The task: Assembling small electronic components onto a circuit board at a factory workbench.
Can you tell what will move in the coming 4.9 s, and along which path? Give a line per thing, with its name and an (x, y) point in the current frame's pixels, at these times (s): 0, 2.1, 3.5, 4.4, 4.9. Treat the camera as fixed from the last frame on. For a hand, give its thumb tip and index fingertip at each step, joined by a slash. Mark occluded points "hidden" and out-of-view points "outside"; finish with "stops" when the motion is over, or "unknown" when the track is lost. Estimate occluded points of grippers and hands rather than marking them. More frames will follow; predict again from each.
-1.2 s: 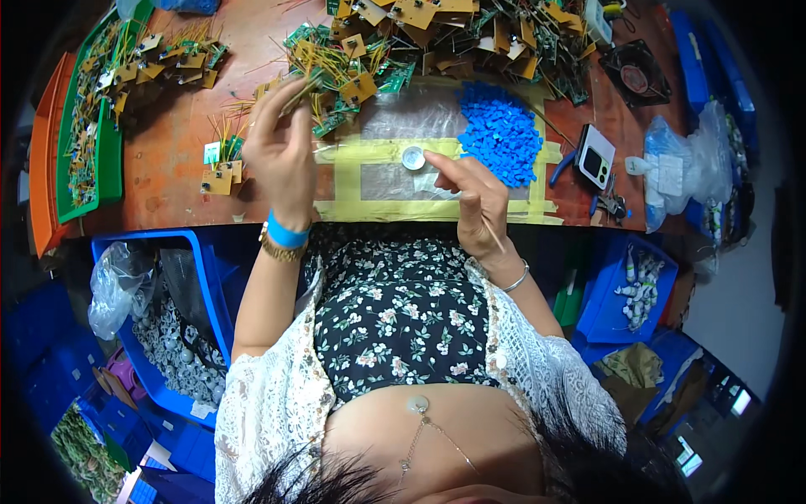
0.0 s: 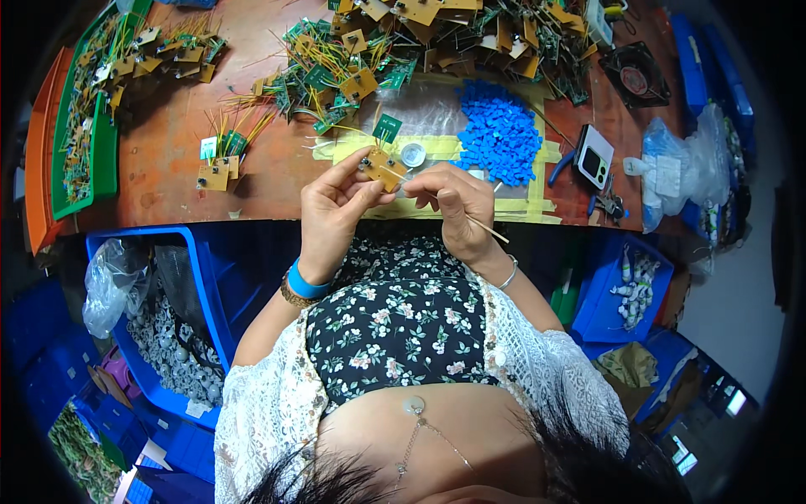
thin wooden stick: (481, 226) (436, 185) (456, 186) (488, 214) (480, 203)
brown and green wired circuit board: (383, 168) (397, 180) (209, 180) stops
brown and green wired circuit board: (359, 86) (359, 86) (359, 86) (321, 148) (329, 152)
left hand: (378, 183)/(373, 148) (397, 191)/(400, 154) (313, 141)/(307, 119) (312, 163)/(324, 141) (321, 153)/(313, 128)
right hand: (450, 195)/(410, 190) (410, 177)/(412, 166) (420, 174)/(420, 165) (463, 175)/(431, 162) (449, 165)/(436, 173)

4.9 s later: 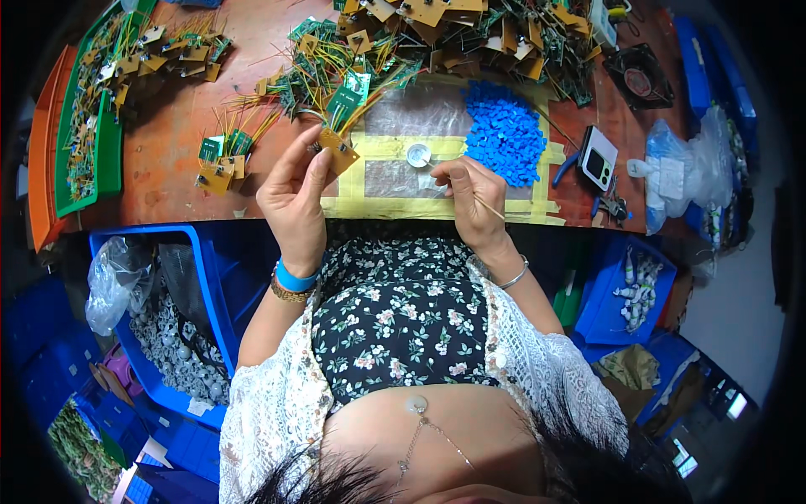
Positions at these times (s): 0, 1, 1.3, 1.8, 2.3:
thin wooden stick: (485, 204) (486, 226) (492, 241) (472, 178) (483, 186)
brown and green wired circuit board: (335, 151) (397, 166) (389, 163) (383, 161) (405, 169)
small blue plastic cap: hidden hidden hidden (453, 166) (438, 174)
left hand: (327, 152)/(319, 127) (393, 183)/(388, 145) (384, 179)/(377, 142) (382, 176)/(373, 140) (402, 185)/(397, 150)
right hand: (455, 165)/(441, 174) (441, 191)/(415, 185) (447, 204)/(428, 187) (462, 167)/(462, 159) (451, 173)/(456, 164)

